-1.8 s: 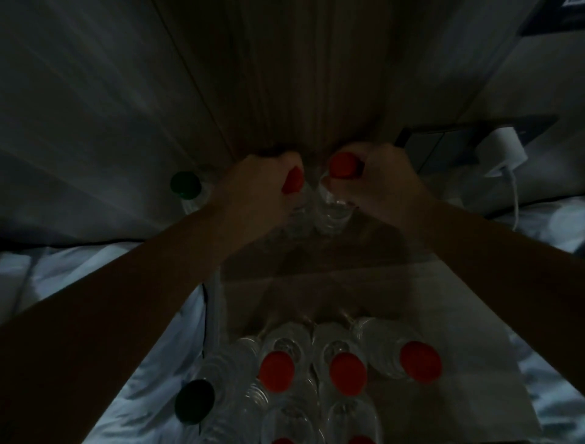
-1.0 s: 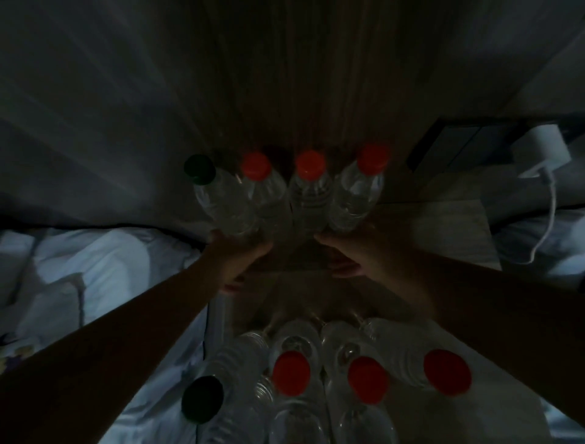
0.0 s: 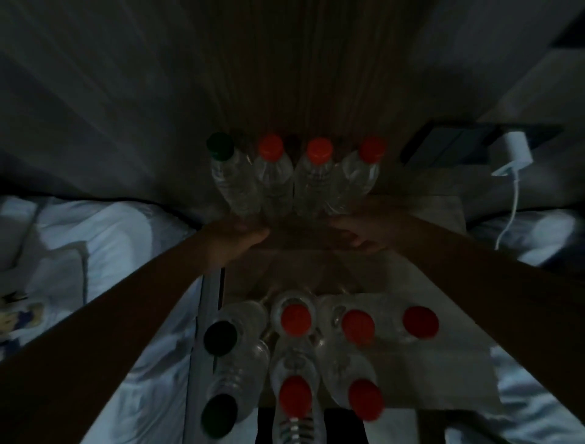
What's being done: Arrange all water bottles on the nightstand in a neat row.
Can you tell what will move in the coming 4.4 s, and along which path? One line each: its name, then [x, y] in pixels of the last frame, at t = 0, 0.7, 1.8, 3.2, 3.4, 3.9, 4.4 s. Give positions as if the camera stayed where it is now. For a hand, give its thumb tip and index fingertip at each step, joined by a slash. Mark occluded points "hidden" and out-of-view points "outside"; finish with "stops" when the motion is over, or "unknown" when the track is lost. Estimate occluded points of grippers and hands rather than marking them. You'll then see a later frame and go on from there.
green-capped water bottle: [235, 325] [237, 326] [228, 224] [229, 217] stops
red-capped water bottle: [294, 310] [289, 313] [276, 224] [273, 216] stops
red-capped water bottle: [345, 317] [345, 317] [345, 317] [345, 317] [345, 317] [337, 306] [333, 300]
left hand: [269, 225]/[262, 228] [252, 347]/[250, 313] [237, 221]/[228, 200] [285, 320]/[274, 288] [355, 345]/[344, 310] [380, 334]/[367, 296] [371, 324]/[359, 297]
right hand: [324, 219]/[327, 220] [269, 345]/[270, 292] [255, 215]/[271, 205] [367, 290]/[360, 267] [380, 306]/[376, 286] [387, 330]/[396, 288] [385, 326]/[398, 305]

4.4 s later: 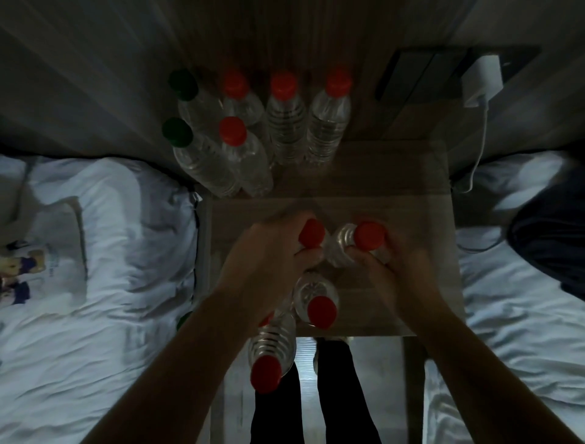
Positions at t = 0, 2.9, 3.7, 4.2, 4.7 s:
red-capped water bottle: [306, 238] [287, 154] stops
red-capped water bottle: [355, 243] [330, 156] stops
green-capped water bottle: [186, 320] [186, 320] [199, 325] [201, 318] [183, 226]
red-capped water bottle: [269, 316] [269, 316] [266, 300] [269, 290] [245, 217]
right hand: [346, 254]/[355, 232] [279, 188]/[334, 176] [239, 334]/[242, 296] [244, 317]/[257, 286] [214, 219]/[234, 200]

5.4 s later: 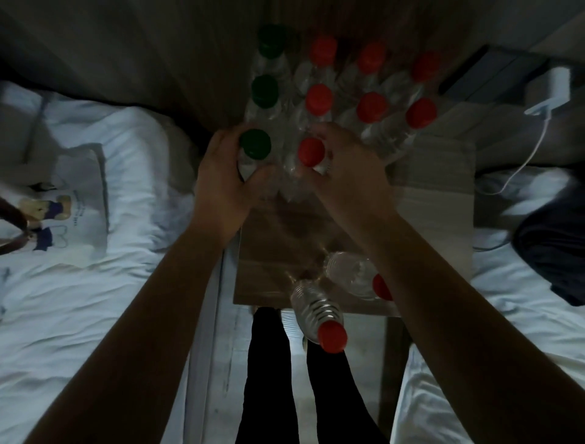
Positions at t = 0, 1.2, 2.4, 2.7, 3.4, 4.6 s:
green-capped water bottle: [259, 163] [269, 169] [269, 169] [267, 172] [261, 166] [265, 169]
red-capped water bottle: [357, 276] [382, 240] [376, 181] [372, 182] [382, 181] [385, 172]
red-capped water bottle: [318, 314] [338, 263] [347, 180] stops
left hand: [275, 161]/[253, 131] [372, 273]/[361, 251] [345, 216]/[322, 202] [314, 203]/[256, 187] [306, 196]/[256, 168] [300, 195]/[253, 163]
right hand: [296, 160]/[308, 131] [395, 258]/[395, 219] [360, 213]/[390, 181] [334, 215]/[381, 196] [320, 197]/[373, 189] [327, 203]/[385, 181]

